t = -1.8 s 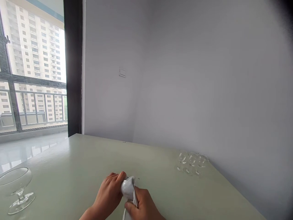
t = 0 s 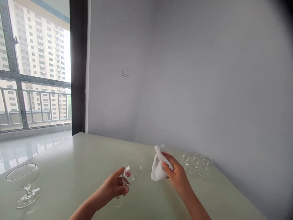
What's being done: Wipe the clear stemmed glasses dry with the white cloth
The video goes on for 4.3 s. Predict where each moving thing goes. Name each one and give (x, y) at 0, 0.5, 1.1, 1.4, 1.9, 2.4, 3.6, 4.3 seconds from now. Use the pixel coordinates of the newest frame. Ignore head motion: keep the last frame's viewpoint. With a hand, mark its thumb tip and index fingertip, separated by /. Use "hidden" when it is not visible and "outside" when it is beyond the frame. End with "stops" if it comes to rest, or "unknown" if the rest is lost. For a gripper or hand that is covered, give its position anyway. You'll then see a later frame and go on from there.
white cloth: (159, 165) (130, 180) (150, 186) (153, 184) (153, 184) hidden (128, 190) (124, 194)
clear stemmed glass: (128, 178) (136, 184) (143, 186) (142, 182) (138, 184) (137, 181) (123, 173) (120, 176)
left hand: (130, 189)/(130, 179) (142, 187)/(140, 195) (141, 195)/(146, 190) (143, 195)/(144, 186) (138, 194)/(144, 184) (138, 184)/(141, 196) (129, 174)/(127, 168) (125, 172)/(125, 177)
right hand: (164, 164)/(161, 156) (131, 196)/(129, 178) (154, 165)/(155, 177) (155, 164)/(155, 175) (157, 167)/(153, 170) unknown

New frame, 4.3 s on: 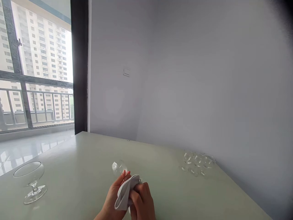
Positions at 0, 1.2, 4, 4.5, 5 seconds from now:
white cloth: (126, 191) (123, 214) (123, 214) (123, 214) hidden
clear stemmed glass: (121, 174) (117, 171) (187, 162) stops
clear stemmed glass: (32, 182) (32, 182) (24, 185) (93, 164) (125, 164)
left hand: (127, 170)/(127, 175) (124, 167)/(124, 164) (44, 178)/(18, 178) (99, 164)/(97, 160) (123, 173)/(123, 161)

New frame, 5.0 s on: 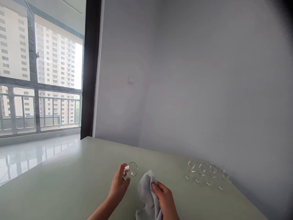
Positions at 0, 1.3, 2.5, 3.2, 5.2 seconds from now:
white cloth: hidden (143, 193) (142, 191) (148, 184) (153, 195)
clear stemmed glass: (130, 170) (133, 182) (133, 178) (140, 187) (145, 185)
left hand: (128, 179)/(128, 167) (127, 188)/(138, 176) (126, 181)/(136, 175) (136, 202)/(137, 194) (148, 192)/(151, 202)

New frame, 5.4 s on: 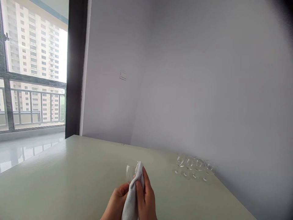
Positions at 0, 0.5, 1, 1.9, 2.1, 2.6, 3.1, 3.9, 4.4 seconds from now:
white cloth: (133, 193) (132, 186) (130, 193) (132, 190) (120, 198) (128, 203) (131, 202) (130, 208) (136, 195)
clear stemmed glass: (131, 180) (131, 174) (129, 175) (111, 172) (113, 174) (115, 181) (120, 190) (110, 172) (117, 178)
left hand: (140, 190)/(140, 196) (132, 194)/(134, 188) (126, 181)/(132, 176) (121, 176)/(120, 173) (124, 180)/(122, 177) (128, 182)/(127, 181) (132, 188)/(130, 189) (119, 175)/(118, 173) (126, 183)/(126, 180)
right hand: (139, 180)/(142, 166) (134, 193)/(130, 182) (132, 188)/(129, 183) (143, 181)/(140, 178) (124, 200)/(119, 188) (134, 185)/(131, 193) (135, 184)/(132, 190) (134, 200)/(134, 198) (138, 196)/(136, 189)

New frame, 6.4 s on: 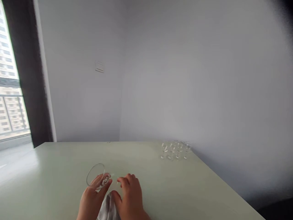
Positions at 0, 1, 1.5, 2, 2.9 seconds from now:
white cloth: (108, 208) (108, 208) (108, 208) (108, 208) (126, 196)
clear stemmed glass: (101, 177) (158, 151) (156, 149) stops
right hand: (116, 195)/(116, 184) (154, 157)/(155, 160) (153, 154)/(155, 156) (157, 175)/(155, 178) (136, 190)/(133, 196)

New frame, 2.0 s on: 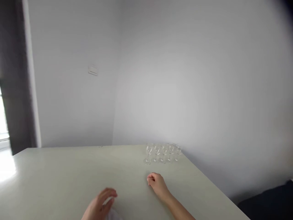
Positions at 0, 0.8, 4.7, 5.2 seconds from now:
white cloth: (114, 215) (117, 203) (151, 205) hidden
left hand: (112, 198)/(116, 199) (110, 189)/(113, 202) unknown
right hand: (150, 179)/(147, 182) (128, 197)/(124, 203) (155, 218)/(153, 205) unknown

